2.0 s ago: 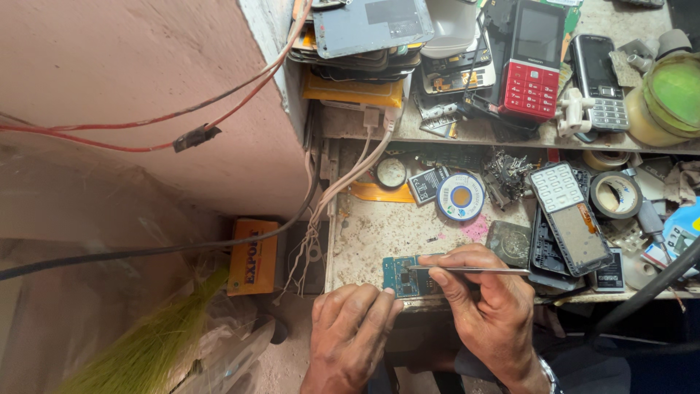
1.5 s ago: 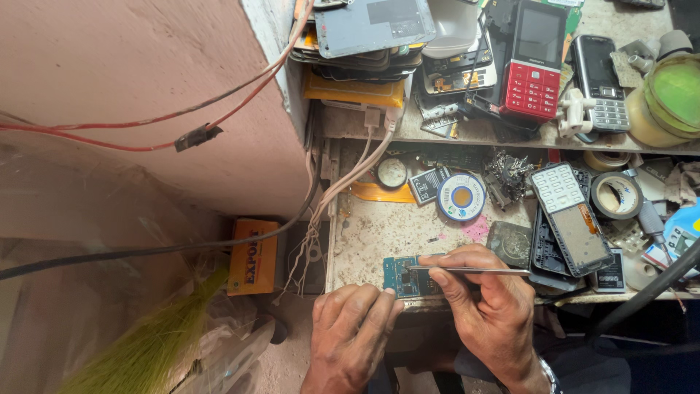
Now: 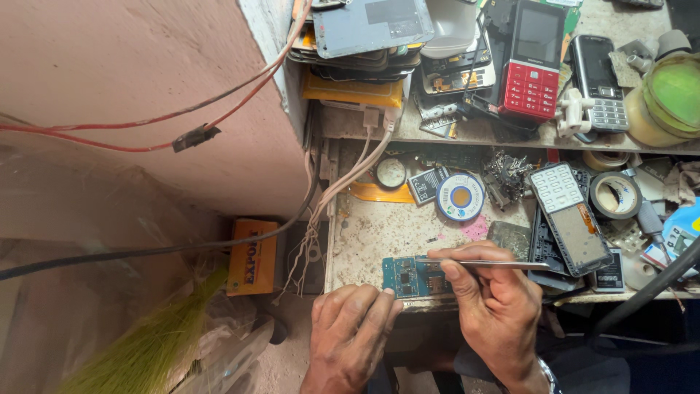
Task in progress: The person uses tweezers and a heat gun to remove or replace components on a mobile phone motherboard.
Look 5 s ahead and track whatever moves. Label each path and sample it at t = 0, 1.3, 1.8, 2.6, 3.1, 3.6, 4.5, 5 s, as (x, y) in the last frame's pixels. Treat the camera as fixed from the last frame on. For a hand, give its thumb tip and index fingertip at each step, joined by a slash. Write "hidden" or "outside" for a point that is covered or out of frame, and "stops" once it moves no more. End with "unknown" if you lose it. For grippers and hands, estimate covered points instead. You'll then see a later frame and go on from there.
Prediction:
metal tweezers: (483, 263) (476, 266) (475, 266) (476, 266) (476, 266) (476, 266) (551, 317) outside
left hand: (400, 308)/(391, 293) (399, 310)/(390, 295) (399, 308)/(390, 294) (399, 309)/(390, 295) (400, 309)/(391, 294) (401, 307)/(391, 294) (394, 324)/(384, 315) outside
right hand: (449, 265)/(456, 254) (438, 267)/(447, 258) (438, 266)/(447, 257) (438, 266)/(445, 256) (438, 266)/(446, 257) (438, 267)/(445, 257) (511, 309)/(526, 288) outside

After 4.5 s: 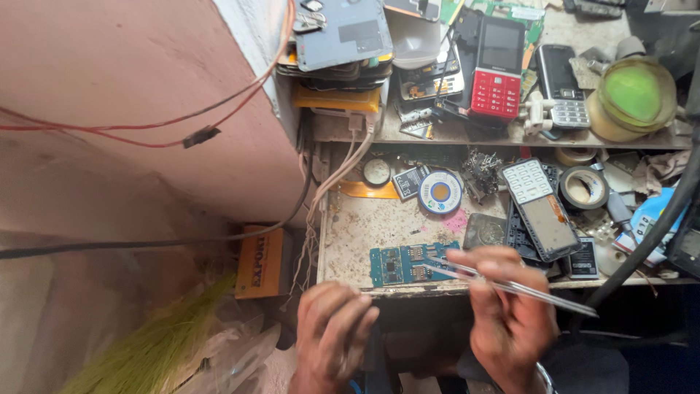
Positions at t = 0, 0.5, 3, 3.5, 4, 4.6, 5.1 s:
metal tweezers: (510, 288) outside hidden outside outside outside (372, 367)
grey hot air gun: hidden hidden hidden hidden outside outside (372, 340)
left hand: (377, 307)/(365, 297) outside/(437, 385) unknown
right hand: (475, 283)/(487, 263) outside outside outside outside outside (509, 178)/(537, 143)

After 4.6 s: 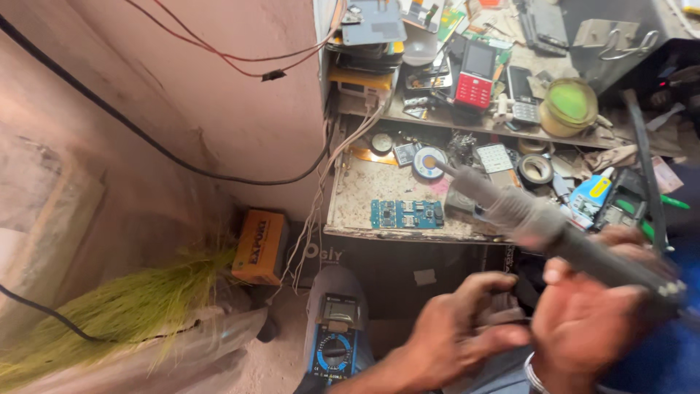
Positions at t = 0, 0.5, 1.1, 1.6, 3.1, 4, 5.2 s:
metal tweezers: (505, 318) (360, 330) (363, 332) (362, 333) (363, 333) (363, 335) (363, 342)
grey hot air gun: (552, 234) (469, 139) (430, 136) (420, 144) (420, 146) (424, 147) (427, 148)
left hand: (513, 331)/(503, 284) (353, 334)/(353, 308) (355, 331)/(354, 309) (356, 331)/(355, 310) (354, 331)/(356, 311) (356, 334)/(356, 312) (356, 341)/(356, 317)
right hand: (573, 271)/(576, 271) (469, 102)/(488, 92) (414, 108)/(436, 98) (407, 111)/(430, 98) (407, 115)/(428, 98) (412, 114)/(434, 99) (418, 116)/(439, 104)

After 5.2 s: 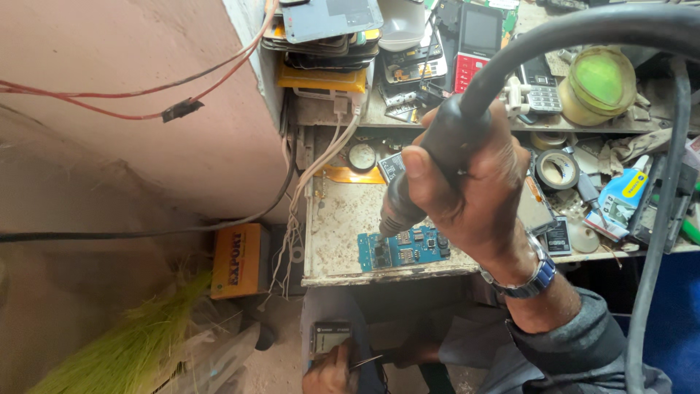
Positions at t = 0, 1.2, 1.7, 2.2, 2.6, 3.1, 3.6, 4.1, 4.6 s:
metal tweezers: (359, 364) (359, 375) (357, 382) (359, 382) (341, 358) (279, 280) (308, 263) stops
grey hot air gun: (421, 177) (586, 175) (524, 196) (459, 177) (441, 175) (432, 177) (431, 178) (419, 180) (415, 180)
left hand: (351, 363)/(348, 338) (347, 371)/(347, 350) (352, 373)/(348, 355) (356, 372)/(348, 359) (315, 373)/(331, 349) (316, 263)/(310, 250) (347, 252)/(335, 242) stops
right hand: (408, 149)/(438, 123) (695, 193)/(648, 159) (621, 184)/(605, 158) (477, 133)/(485, 142) (442, 132)/(461, 134) (435, 132)/(457, 132) (428, 133)/(450, 137) (412, 137)/(435, 136) (402, 138)/(426, 135)

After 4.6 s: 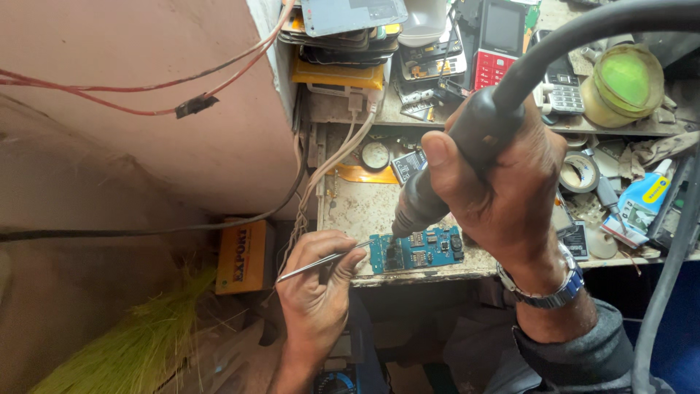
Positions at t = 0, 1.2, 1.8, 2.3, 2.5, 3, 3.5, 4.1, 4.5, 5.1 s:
metal tweezers: (322, 262) (343, 264) (346, 264) (345, 266) (346, 265) (349, 264) (352, 262) (348, 263) stops
grey hot air gun: (437, 182) (592, 167) (577, 123) (576, 127) (578, 133) (573, 142) (555, 164) (633, 170) (687, 197) (639, 221)
left hand: (364, 254)/(352, 243) (378, 257)/(363, 244) (378, 256)/(363, 244) (380, 256)/(365, 243) (380, 257)/(365, 243) (380, 254)/(367, 242) (382, 252)/(367, 240) (378, 254)/(365, 242) stops
right hand: (426, 137)/(450, 134) (676, 160)/(627, 152) (642, 177)/(596, 153) (594, 186)/(601, 159) (595, 197)/(604, 163) (586, 206)/(603, 171) (604, 222)/(586, 185) (663, 244)/(625, 192) (690, 267)/(653, 214) (677, 260)/(641, 219)

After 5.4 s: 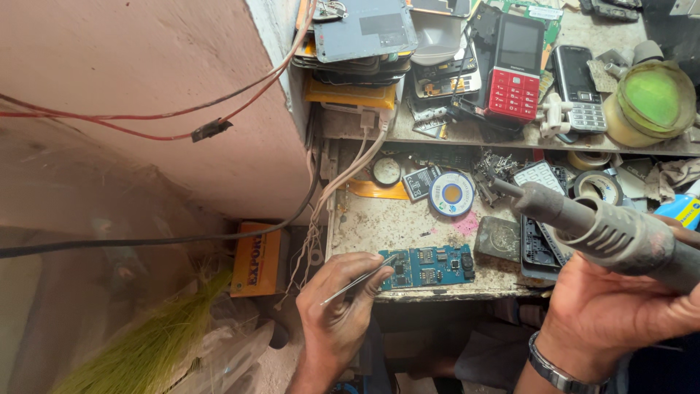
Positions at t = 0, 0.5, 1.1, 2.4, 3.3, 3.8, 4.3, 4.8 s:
metal tweezers: (358, 280) (358, 283) (351, 281) (330, 368) hidden hidden hidden hidden
grey hot air gun: (645, 245) (644, 246) (632, 248) (445, 200) outside outside outside outside
left hand: (388, 273)/(375, 261) (388, 274)/(376, 263) (385, 274)/(372, 261) (353, 363)/(346, 360) (359, 360)/(350, 355) (368, 347)/(360, 339) unknown
right hand: (691, 284)/(651, 244) (690, 282)/(645, 248) outside/(649, 258) (428, 188)/(460, 198) outside outside outside outside

